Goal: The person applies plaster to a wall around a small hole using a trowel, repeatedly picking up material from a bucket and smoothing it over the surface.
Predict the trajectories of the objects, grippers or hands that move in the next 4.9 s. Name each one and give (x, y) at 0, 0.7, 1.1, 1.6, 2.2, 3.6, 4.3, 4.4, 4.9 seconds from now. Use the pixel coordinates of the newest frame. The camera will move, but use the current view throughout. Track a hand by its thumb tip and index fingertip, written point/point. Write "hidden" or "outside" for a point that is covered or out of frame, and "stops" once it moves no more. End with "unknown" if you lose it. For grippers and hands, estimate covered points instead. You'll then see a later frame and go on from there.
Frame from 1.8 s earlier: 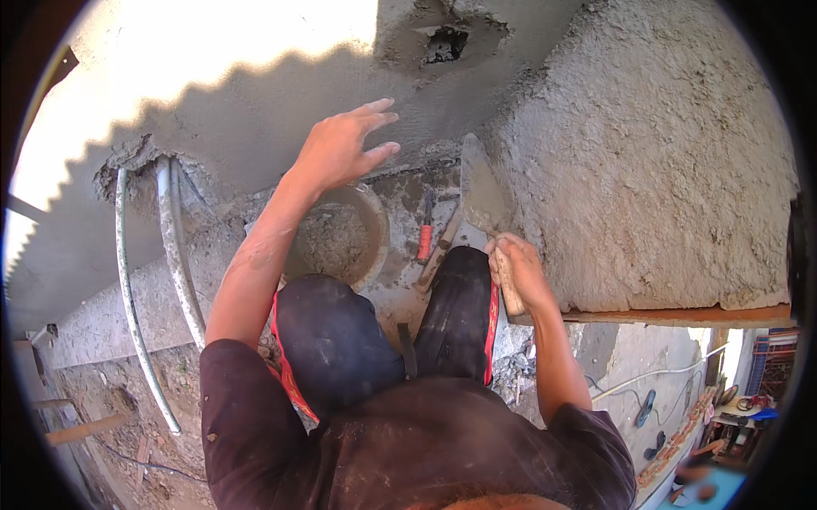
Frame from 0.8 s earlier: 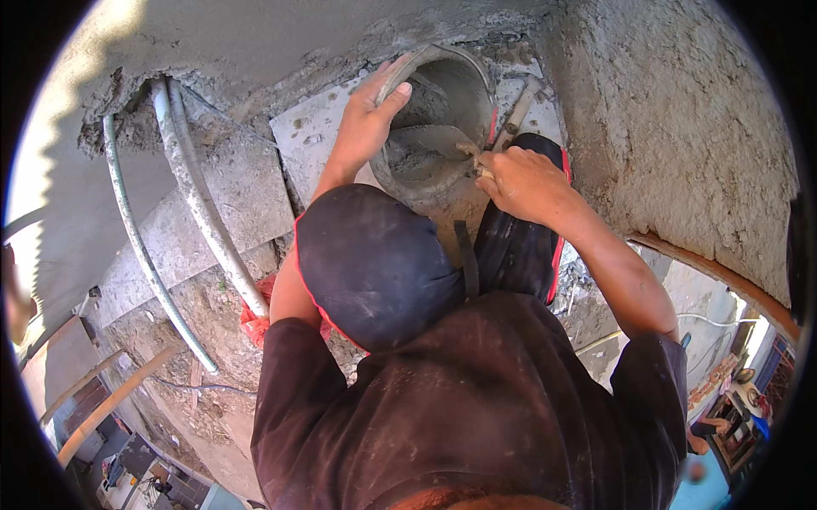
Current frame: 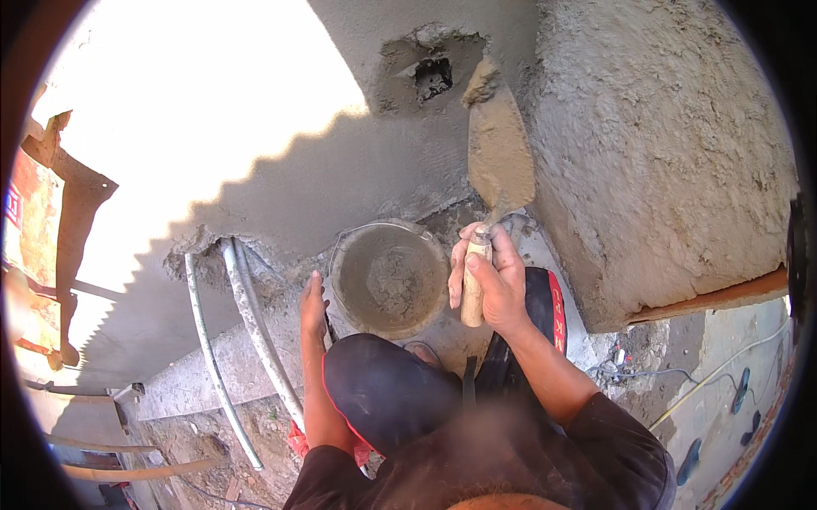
pointed steel trowel with wooden handle: (499, 172) (510, 100) (496, 26) outside (512, 47) (452, 293) (587, 203) (398, 141) (461, 135)
left hand: (315, 273)/(315, 275) (446, 363)/(425, 293) (478, 353)/(475, 294) (470, 355)/(470, 295) (301, 286)/(297, 263) (339, 275)/(357, 270) (373, 317)/(353, 270) (371, 310)/(353, 269) (432, 342)/(427, 288)
right hand: (469, 252)/(465, 233) (506, 174)/(518, 160) (545, 16)/outside outside (571, 86)/(598, 87) (468, 337)/(470, 342) (487, 178)/(503, 175) (384, 201)/(401, 190) (482, 181)/(495, 176)

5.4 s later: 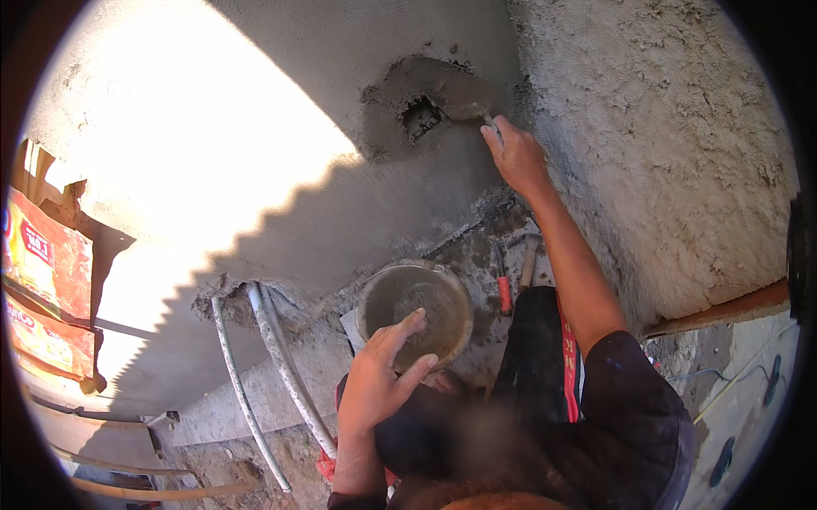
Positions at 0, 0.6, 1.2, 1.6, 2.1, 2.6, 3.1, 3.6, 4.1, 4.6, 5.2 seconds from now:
pointed steel trowel with wooden handle: (463, 97) (464, 120) (444, 117) (351, 170) (425, 111) (393, 134) (339, 230) (344, 175) (410, 173) (510, 267) (516, 263)
left hand: (433, 358)/(418, 312) (439, 351)/(423, 303) (439, 362)/(424, 310) (446, 358)/(436, 308) (443, 360)/(430, 312) (450, 360)/(441, 315) (451, 357)/(442, 324) (444, 358)/(436, 328) (449, 359)/(439, 327) (474, 367)/(465, 332) (520, 373)/(506, 354)
right hand: (484, 130)/(497, 129) (482, 158)/(490, 159) (449, 143)/(433, 167) (388, 194)/(390, 215) (439, 140)/(448, 153) (397, 151)/(387, 177) (373, 241)/(385, 251) (357, 209)/(361, 228) (425, 207)/(428, 220) (538, 286)/(550, 282) (432, 139)/(440, 104)

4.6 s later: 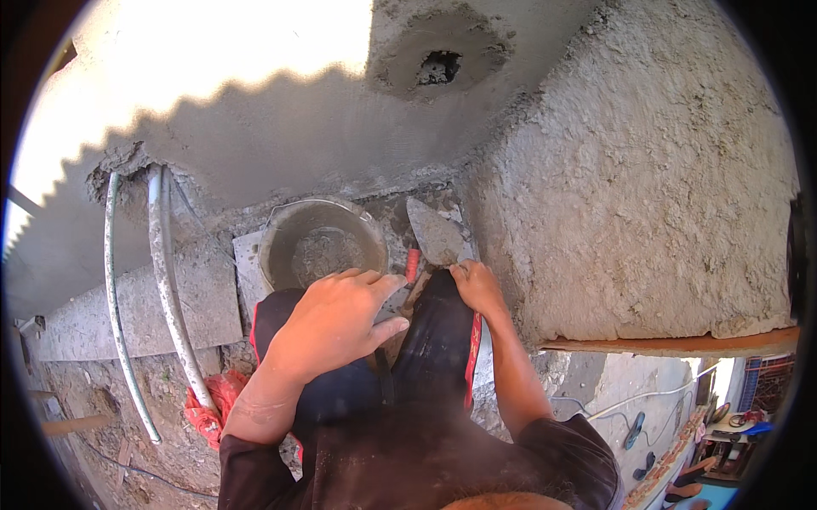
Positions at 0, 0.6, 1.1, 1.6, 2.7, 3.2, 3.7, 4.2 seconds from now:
pointed steel trowel with wooden handle: (439, 240) (458, 237) (458, 237) (458, 237) (466, 237) (450, 179) (450, 125) (409, 131)
left hand: (401, 327)/(398, 288) (432, 345)/(420, 323) (436, 354)/(426, 336) (436, 359)/(433, 326) (444, 375)/(445, 344) (439, 374)/(445, 337) (427, 353)/(430, 315) (432, 352)/(438, 312)
right hand: (451, 268)/(461, 269) (421, 92)/(444, 67) (412, 90)/(425, 72) (459, 204)/(451, 194) (465, 268)/(474, 268) (455, 216)/(463, 212) (463, 157)/(467, 158) (396, 159)/(377, 176)

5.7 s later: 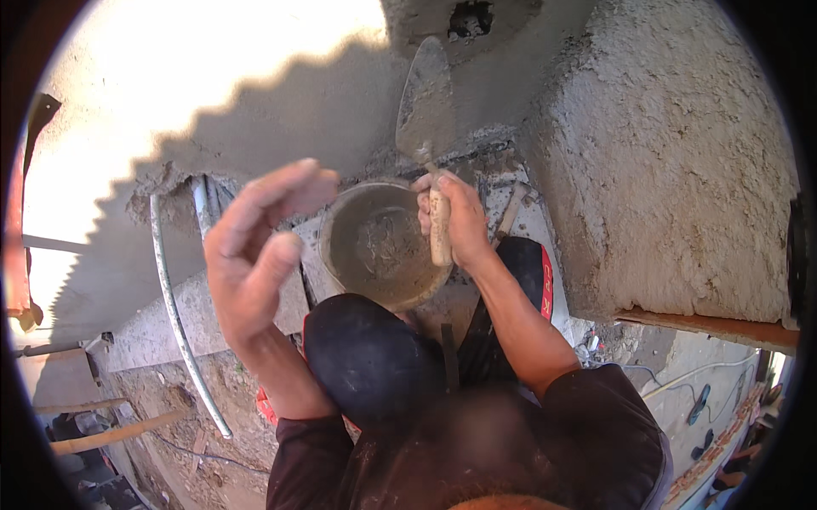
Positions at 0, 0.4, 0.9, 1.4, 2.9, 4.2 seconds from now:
pointed steel trowel with wooden handle: (428, 121) (457, 240) (433, 293) (597, 195) outside outside
round mortar bucket: (386, 245) (408, 250) (420, 250) (389, 245) stops
left hand: (306, 233)/(314, 159) (363, 221)/(363, 204) (380, 212)/(387, 202) (231, 273)/(243, 247) (491, 345)/(489, 311) (478, 337)/(475, 299)
right hand: (441, 176)/(421, 189) (505, 285)/(512, 265) (470, 323)/(465, 330) (502, 263)/(512, 235) outside (501, 13)/(523, 17)

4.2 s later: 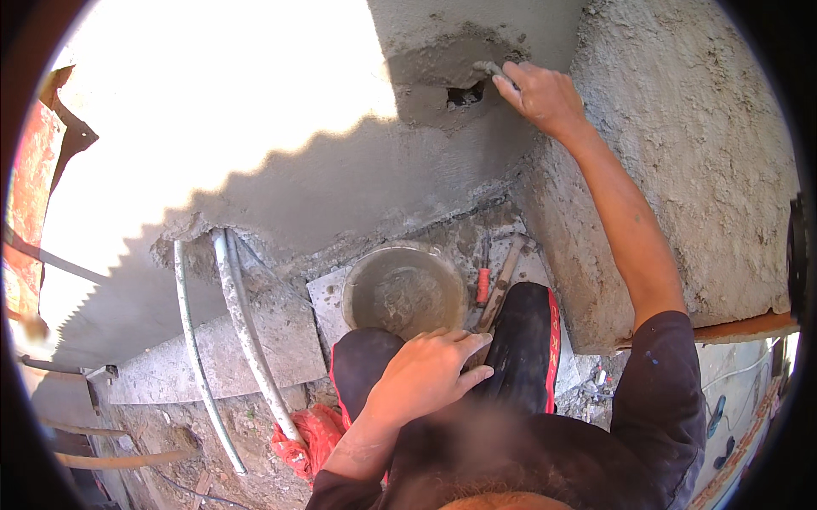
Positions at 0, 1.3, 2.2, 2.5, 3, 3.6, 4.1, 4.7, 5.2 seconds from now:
pointed steel trowel with wooden handle: (453, 64) (511, 102) (412, 213) (450, 100) outside (382, 102) (442, 74) (392, 175) (504, 119)
left hand: (487, 372)/(483, 338) (483, 363)/(476, 332) (481, 353)/(473, 324) (504, 364)/(498, 332) (495, 376)/(491, 346) (495, 372)/(489, 340) (489, 370)/(484, 338) (488, 373)/(483, 340) (482, 373)/(477, 338)
right hand: (496, 79)/(515, 80) (504, 131)/(500, 148) (436, 215)/(451, 214) (504, 100)/(524, 96) (554, 21)/(582, 36) (434, 119)/(444, 139) (485, 108)/(494, 120) (440, 178)/(456, 177) (499, 146)/(493, 160)

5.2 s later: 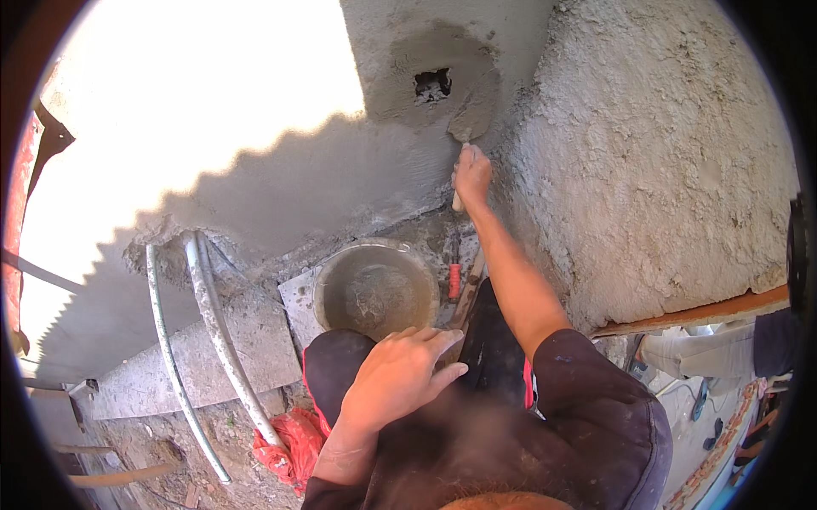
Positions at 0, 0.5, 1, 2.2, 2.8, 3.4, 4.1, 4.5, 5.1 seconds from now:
pointed steel trowel with wooden handle: (472, 117) (463, 252) (490, 244) hidden (422, 244) (439, 250) stops
left hand: (462, 367)/(454, 333) (470, 366)/(474, 332) (500, 389)/(501, 349) (466, 261)/(459, 247) (474, 356)/(462, 330) (472, 365)/(467, 326) (478, 364)/(477, 322) (476, 360)/(474, 318) (473, 356)/(470, 315)
right hand: (467, 144)/(461, 158) (450, 272)/(452, 283) (502, 275)/(503, 282) (388, 283)/(389, 281) (439, 251)/(447, 239) (445, 109)/(444, 82) (448, 149)/(456, 126) (414, 114)/(433, 84) (411, 122)/(420, 92)

